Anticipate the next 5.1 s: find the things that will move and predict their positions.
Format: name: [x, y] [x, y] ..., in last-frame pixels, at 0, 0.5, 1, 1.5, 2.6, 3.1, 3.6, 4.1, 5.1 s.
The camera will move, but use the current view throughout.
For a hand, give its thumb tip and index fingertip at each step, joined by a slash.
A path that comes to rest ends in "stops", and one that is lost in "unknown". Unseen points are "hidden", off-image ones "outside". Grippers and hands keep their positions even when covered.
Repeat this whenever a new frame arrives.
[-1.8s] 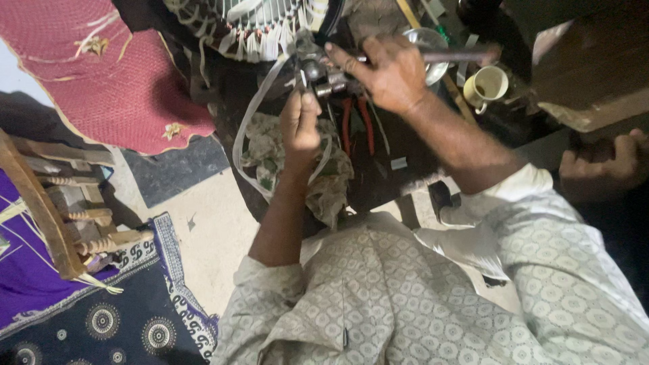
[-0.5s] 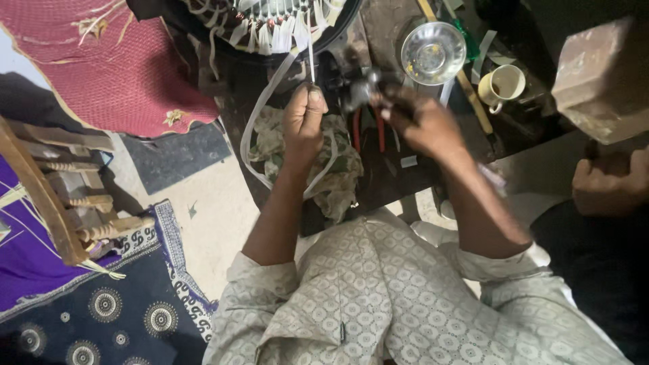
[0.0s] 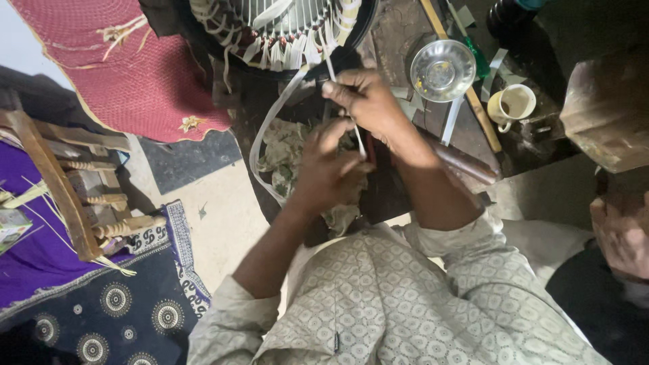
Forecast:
white binding tape: [266, 182] [343, 170] [338, 175] [368, 159] [373, 161] [350, 167] [340, 119] [333, 138] [332, 100]
left hand: [367, 171]/[358, 158] [306, 29]/[292, 0] [282, 76]/[268, 57] [370, 195]/[362, 184] [295, 78]/[279, 60] [309, 40]/[289, 6] [316, 99]/[327, 96] [318, 107]/[317, 105] [312, 76]/[283, 78]
right hand: [331, 86]/[331, 94] [371, 89]/[361, 102] [353, 109]/[343, 121] [365, 92]/[354, 101] [365, 102]/[357, 110] [333, 128]/[332, 131] [335, 133]/[337, 133] [351, 133]/[347, 131] [349, 138]/[339, 131]

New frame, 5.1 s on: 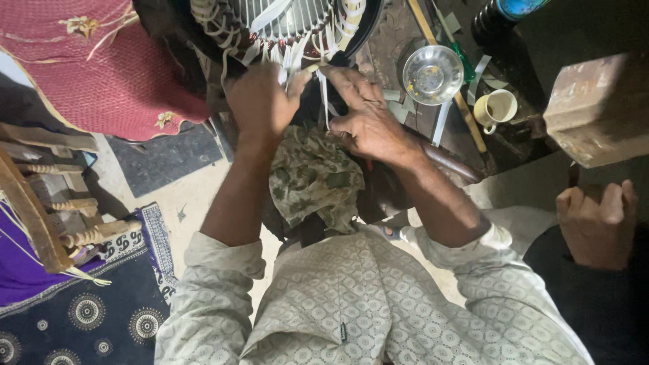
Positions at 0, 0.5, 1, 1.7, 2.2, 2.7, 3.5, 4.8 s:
ball-peen hammer with dark handle: [426, 149] [426, 149] [426, 149] [426, 149] [426, 149] [426, 149] hidden [394, 98]
white binding tape: [324, 101] [322, 99] [341, 132] [293, 122] [300, 93] [307, 60] [298, 89] [328, 111]
left hand: [304, 77]/[274, 78] [312, 43]/[308, 43] [394, 185]/[396, 180] [276, 116]/[274, 121] [281, 4]/[295, 27] outside [355, 71]/[352, 90] [370, 131]/[354, 139]
right hand: [341, 139]/[332, 132] [335, 138]/[331, 122] [344, 124]/[342, 106] [308, 111]/[307, 110] [338, 63]/[329, 25] [343, 65]/[328, 29] [344, 60]/[342, 26] [426, 100]/[428, 74]

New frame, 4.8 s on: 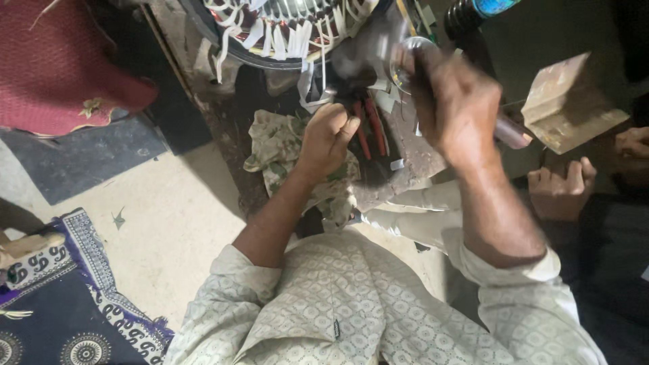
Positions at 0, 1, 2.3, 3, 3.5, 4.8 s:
ball-peen hammer with dark handle: [436, 91] [425, 41] [421, 48] [406, 52] [401, 108] [409, 144]
white binding tape: [312, 99] [315, 97] [310, 93] [314, 114] [310, 112] [325, 120]
left hand: [357, 120]/[340, 129] [350, 113]/[337, 127] [338, 104]/[332, 120] [299, 104]/[312, 108] [306, 111]/[315, 124] [262, 20]/outside
right hand: [418, 91]/[425, 65] [394, 21]/[403, 18] [395, 43]/[398, 15] [364, 77]/[390, 48] [358, 111]/[375, 83] [364, 109]/[352, 116]

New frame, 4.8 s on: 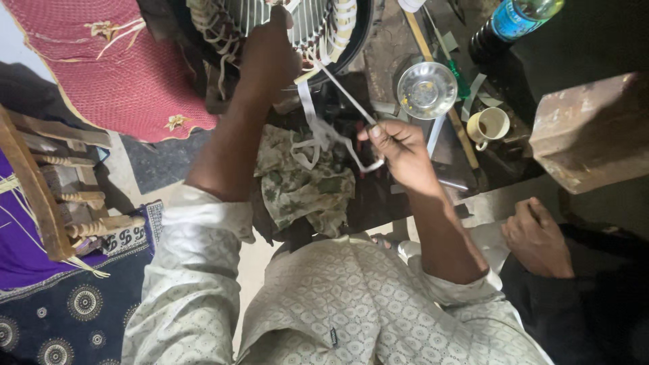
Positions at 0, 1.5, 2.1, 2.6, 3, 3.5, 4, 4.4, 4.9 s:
ball-peen hammer with dark handle: [438, 176] [438, 176] [438, 176] [438, 176] [438, 176] [402, 166] [405, 133] [416, 73] [398, 99]
white binding tape: [340, 140] [279, 114] [326, 147] [241, 183] [251, 208] [278, 222] [248, 206] stops
left hand: [294, 51]/[286, 19] [266, 137]/[254, 121] [318, 66]/[309, 68] [308, 215]/[307, 218] [299, 256]/[299, 250] [302, 121]/[315, 128] [275, 115]/[289, 137] [281, 133]/[296, 148] [291, 137]/[305, 147]
right hand: [372, 131]/[361, 137] [336, 168]/[336, 160] [337, 165]/[341, 162] [330, 93]/[332, 102] [322, 107]/[313, 117] [369, 174]/[369, 157] [370, 142]/[383, 119] [375, 100]/[387, 91] [356, 97]/[383, 82]

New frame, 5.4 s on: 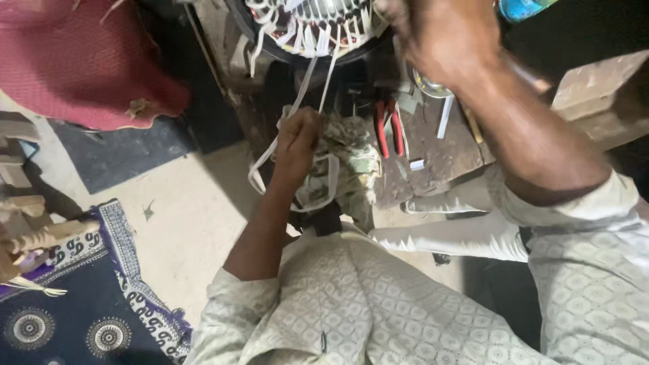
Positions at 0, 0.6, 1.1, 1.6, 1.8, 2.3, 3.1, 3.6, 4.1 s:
ball-peen hammer with dark handle: [451, 35] [437, 54] [434, 30] [433, 33] [433, 55] [424, 127] [453, 156] stops
white binding tape: [259, 185] [293, 205] [297, 206] [297, 205] [296, 204] [304, 203] [326, 198] [331, 188] [322, 198]
left hand: [313, 112]/[315, 134] [313, 118]/[313, 138] [321, 117]/[318, 134] [323, 117]/[320, 135] [321, 117]/[317, 134] [322, 114]/[320, 130] [310, 98]/[310, 87] [291, 11]/outside [300, 81]/[289, 41]
right hand: [405, 19]/[412, 16] [389, 42]/[420, 19] [392, 21]/[407, 24] [374, 26]/[402, 3] [375, 31]/[405, 26] [395, 114]/[406, 96] [344, 82]/[336, 90] [354, 95]/[345, 103] [346, 99]/[337, 104]

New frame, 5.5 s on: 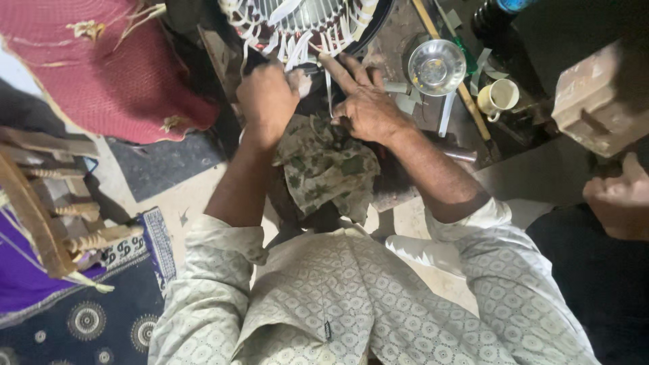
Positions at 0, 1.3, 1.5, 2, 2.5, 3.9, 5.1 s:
ball-peen hammer with dark handle: [431, 147] [431, 147] [431, 147] [431, 147] [415, 147] [433, 60] [386, 42]
white binding tape: [329, 96] [267, 172] [267, 176] [267, 177] [266, 175] [274, 177] [271, 179]
left hand: [299, 71]/[283, 73] [359, 208]/[343, 208] [353, 220]/[339, 225] [329, 228]/[321, 231] [318, 219]/[310, 225] [293, 235]/[285, 238] [287, 238]/[279, 242]
right hand: [346, 128]/[337, 122] [327, 46]/[319, 25] [331, 37]/[323, 22] [342, 76]/[345, 55] [371, 134]/[372, 115] [412, 58]/[425, 54] [376, 29]/[376, 15]

